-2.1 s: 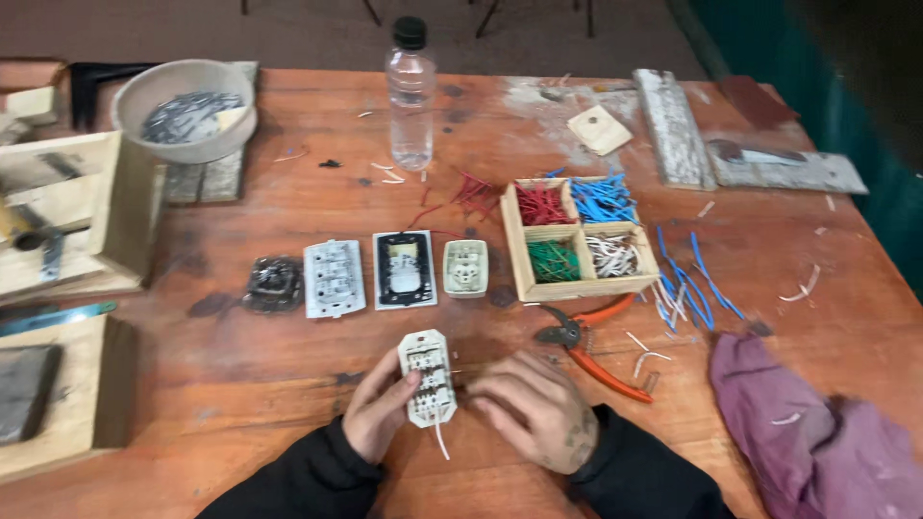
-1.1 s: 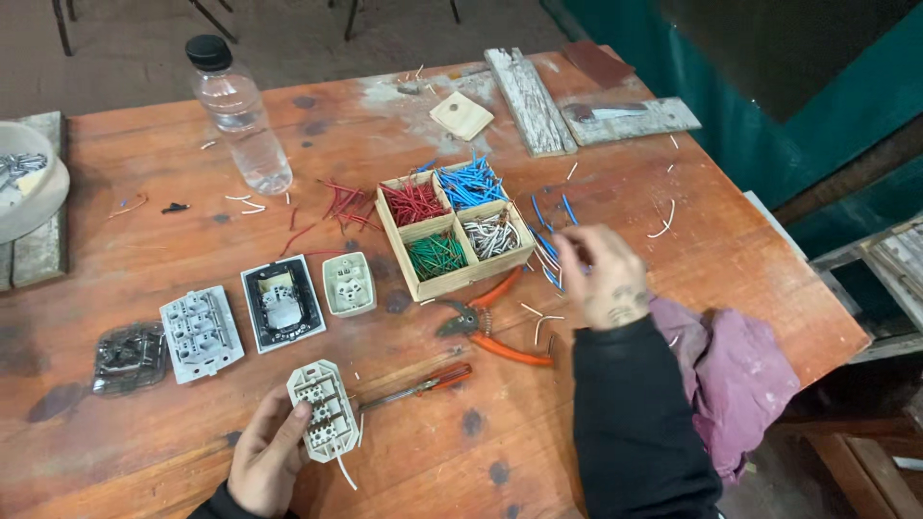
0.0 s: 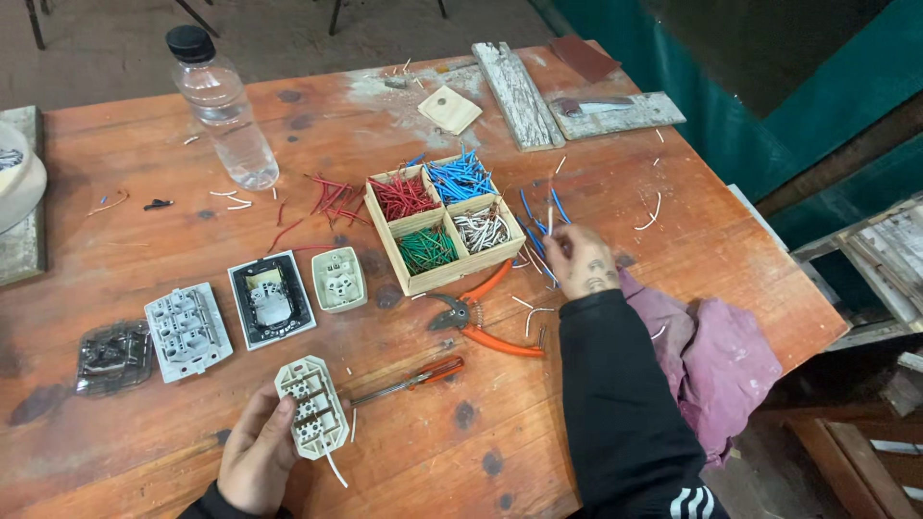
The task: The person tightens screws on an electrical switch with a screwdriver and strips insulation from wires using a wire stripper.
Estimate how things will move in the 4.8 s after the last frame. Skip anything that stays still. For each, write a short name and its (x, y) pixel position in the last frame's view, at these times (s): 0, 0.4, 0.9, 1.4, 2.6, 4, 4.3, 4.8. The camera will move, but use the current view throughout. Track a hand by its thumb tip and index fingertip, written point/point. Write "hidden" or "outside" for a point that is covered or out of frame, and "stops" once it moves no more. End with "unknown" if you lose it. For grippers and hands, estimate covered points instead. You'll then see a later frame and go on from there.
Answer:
white octagonal switch with white lead: (312, 407) (312, 406) (313, 403) (312, 404) (312, 397) (311, 399) (310, 399) (279, 391)
blue wire with long bare copper end: hidden hidden hidden hidden hidden hidden (572, 253) (595, 207)
long white wire: (549, 216) (557, 205) (545, 254) (537, 241) hidden (576, 214) stops
left hand: (287, 408)/(303, 383) (289, 406)/(304, 377) (288, 406)/(303, 375) (286, 402)/(300, 373) (286, 403)/(295, 368) (285, 401)/(297, 366) (285, 401)/(296, 369) (262, 393)/(266, 371)
right hand: (544, 241)/(550, 241) (552, 236)/(554, 232) (538, 270)/(549, 253) (559, 257)/(559, 256) (566, 233)/(582, 231) (576, 239)/(573, 230) (566, 257)/(572, 257) (608, 212)/(614, 209)

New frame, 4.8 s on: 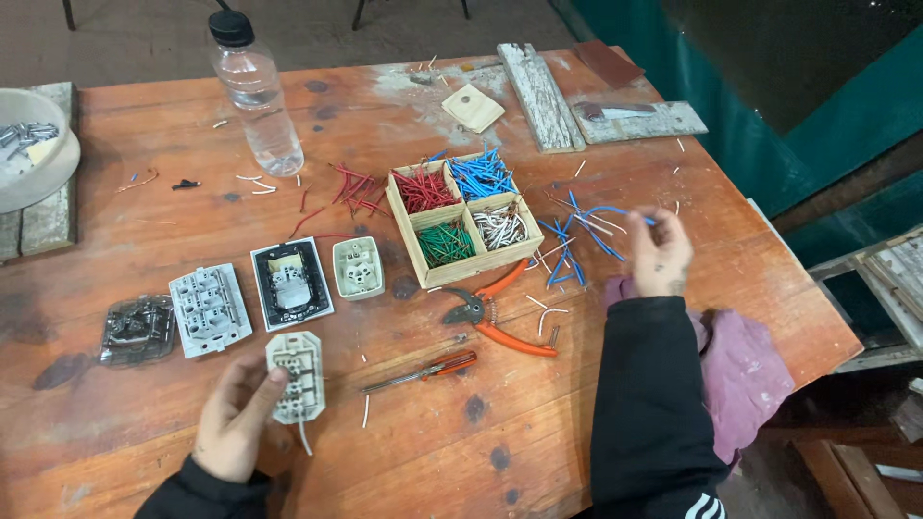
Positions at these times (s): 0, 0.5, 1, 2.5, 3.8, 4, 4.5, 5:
white octagonal switch with white lead: (296, 376) (274, 382) (285, 400) (247, 417) stops
orange-handled cutters: (487, 313) (487, 313) (487, 313) (487, 313) (419, 396) (419, 397) (419, 403) (418, 407)
long blue wire: (591, 232) (591, 232) (591, 232) (326, 353) (368, 381) (368, 384) (368, 391) (370, 396)
blue wire with long bare copper end: (617, 212) (657, 187) hidden (590, 261) stops
left hand: (279, 378)/(283, 356) (260, 372)/(249, 346) (270, 377)/(260, 351) (341, 388)/(347, 364) (347, 397)/(348, 378) (355, 394)/(350, 370) (341, 404)/(351, 384) (358, 406)/(356, 387)
right hand: (629, 218)/(635, 215) (673, 211)/(678, 200) (598, 250)/(602, 247) (485, 365)/(485, 283) (402, 422)/(396, 360) (402, 425)/(396, 365) (400, 427)/(396, 378) (395, 431)/(386, 378)

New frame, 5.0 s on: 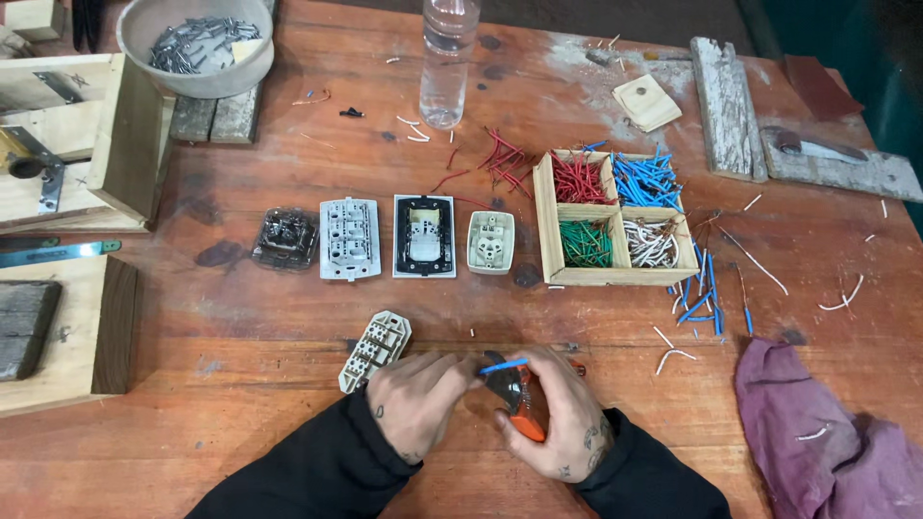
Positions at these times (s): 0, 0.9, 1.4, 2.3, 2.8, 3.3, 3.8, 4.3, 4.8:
left hand: (482, 378)/(484, 359) (472, 381)/(476, 353) (477, 377)/(463, 378) (470, 380)/(484, 361) (468, 378)/(480, 387) (479, 381)/(485, 356) (477, 375)/(483, 360) (474, 377)/(483, 366) (474, 378)/(480, 370)

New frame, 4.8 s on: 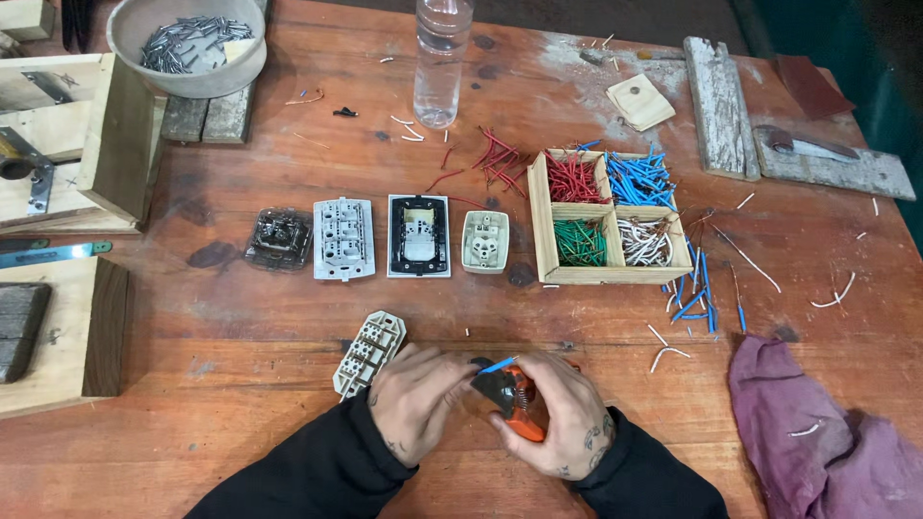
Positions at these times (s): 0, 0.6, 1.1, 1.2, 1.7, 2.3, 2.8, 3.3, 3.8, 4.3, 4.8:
orange-handled cutters: (516, 398) (516, 398) (518, 393) (515, 394) (522, 418) (525, 419) (518, 414) (528, 396) (513, 419) (510, 422) (499, 415)
long blue wire: (485, 371) (483, 377) (483, 365) (481, 366) (484, 386) (484, 390) (481, 375) (475, 368) (485, 375) (483, 378) (472, 380)
left hand: (469, 380)/(474, 372) (467, 381)/(465, 400) (467, 383)/(473, 358) (463, 380)/(472, 361) (472, 393)/(470, 415) (469, 401)/(487, 416) (475, 388)/(480, 381) (463, 372)/(477, 393) (471, 383)/(471, 404) (473, 390)/(474, 420) (461, 381)/(444, 411)
right hand: (494, 419)/(509, 362) (498, 417)/(509, 364) (508, 415)/(511, 358) (504, 415)/(512, 361) (505, 441)/(503, 384) (525, 468)/(484, 423) (500, 442)/(500, 380) (512, 430)/(497, 387) (494, 446)/(492, 378) (488, 456)/(470, 403) (499, 459)/(471, 436)

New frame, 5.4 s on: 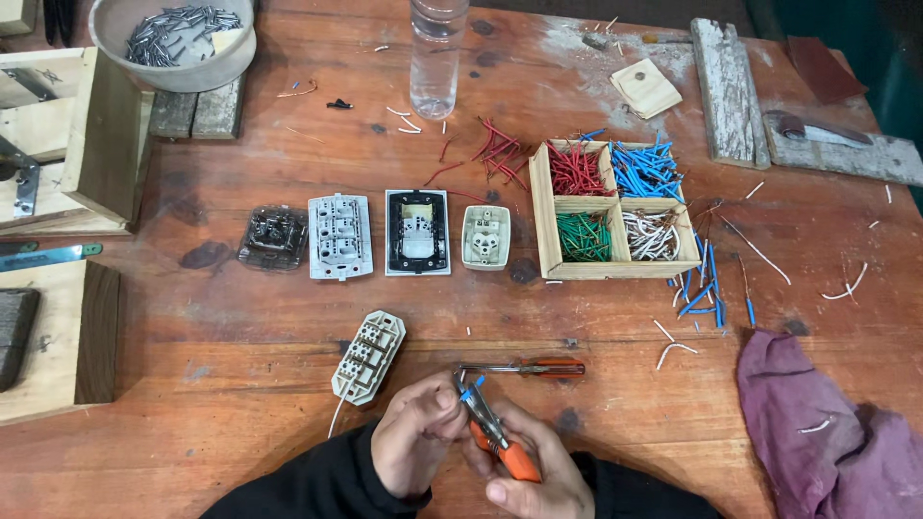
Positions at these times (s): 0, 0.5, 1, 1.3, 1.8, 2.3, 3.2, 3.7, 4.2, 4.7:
orange-handled cutters: (500, 440) (580, 404) (539, 413) (517, 413) (518, 455) (508, 441) (548, 414) (546, 369) (533, 400) (519, 418)
long blue wire: (467, 394) (455, 399) (461, 391) (464, 386) (467, 417) (477, 387) (461, 367) (445, 367) (448, 377) (459, 388)
left hand: (449, 394)/(433, 424) (431, 414)/(423, 449) (464, 405)/(470, 381) (475, 404)/(461, 385) (477, 429)/(449, 436) (452, 391)/(448, 434) (451, 385)/(466, 422) (445, 370)/(444, 365) (448, 382)/(431, 375) (469, 397)/(453, 387)
right hand: (494, 489)/(470, 444) (571, 437)/(552, 361) (513, 430)/(510, 359) (501, 436)/(494, 371) (501, 471)/(491, 422) (485, 486)/(460, 414) (536, 466)/(495, 424) (540, 389)/(499, 345) (512, 417)/(505, 408) (495, 435)/(485, 403)

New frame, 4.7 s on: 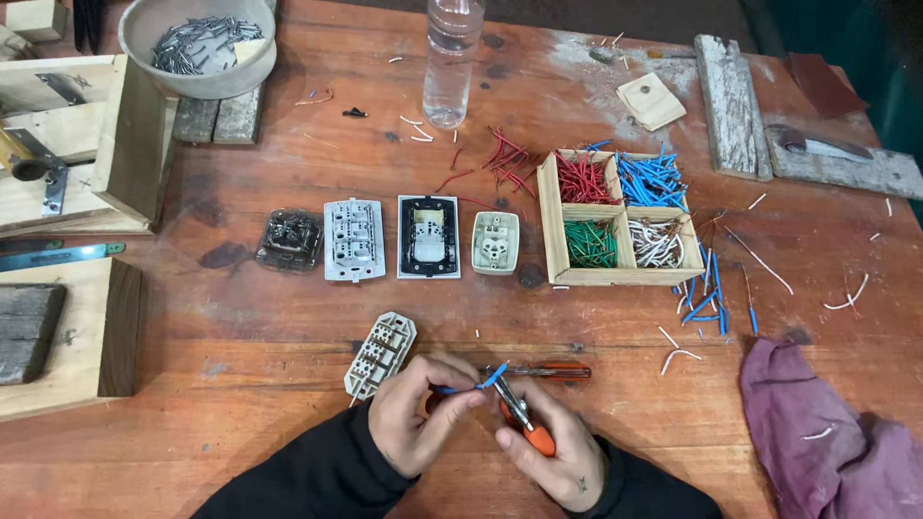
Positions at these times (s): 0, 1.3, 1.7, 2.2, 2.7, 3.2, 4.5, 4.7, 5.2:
long blue wire: (467, 388) (449, 432) (466, 407) (439, 372) (478, 388) (454, 414) (466, 419) (467, 417) (476, 386)
left hand: (477, 397)/(462, 387) (471, 390)/(470, 428) (472, 380)/(486, 419) (457, 382)/(474, 363) (480, 404)/(497, 395) (470, 381)/(484, 424) (480, 412)/(483, 428) (477, 410)/(476, 430) (479, 393)/(467, 388)
right hand: (501, 435)/(491, 405) (489, 442)/(495, 393) (499, 434)/(510, 397) (499, 418)/(504, 403) (499, 430)/(497, 398) (500, 429)/(498, 400) (513, 445)/(502, 412) (511, 446)/(501, 411) (490, 436)/(491, 397)

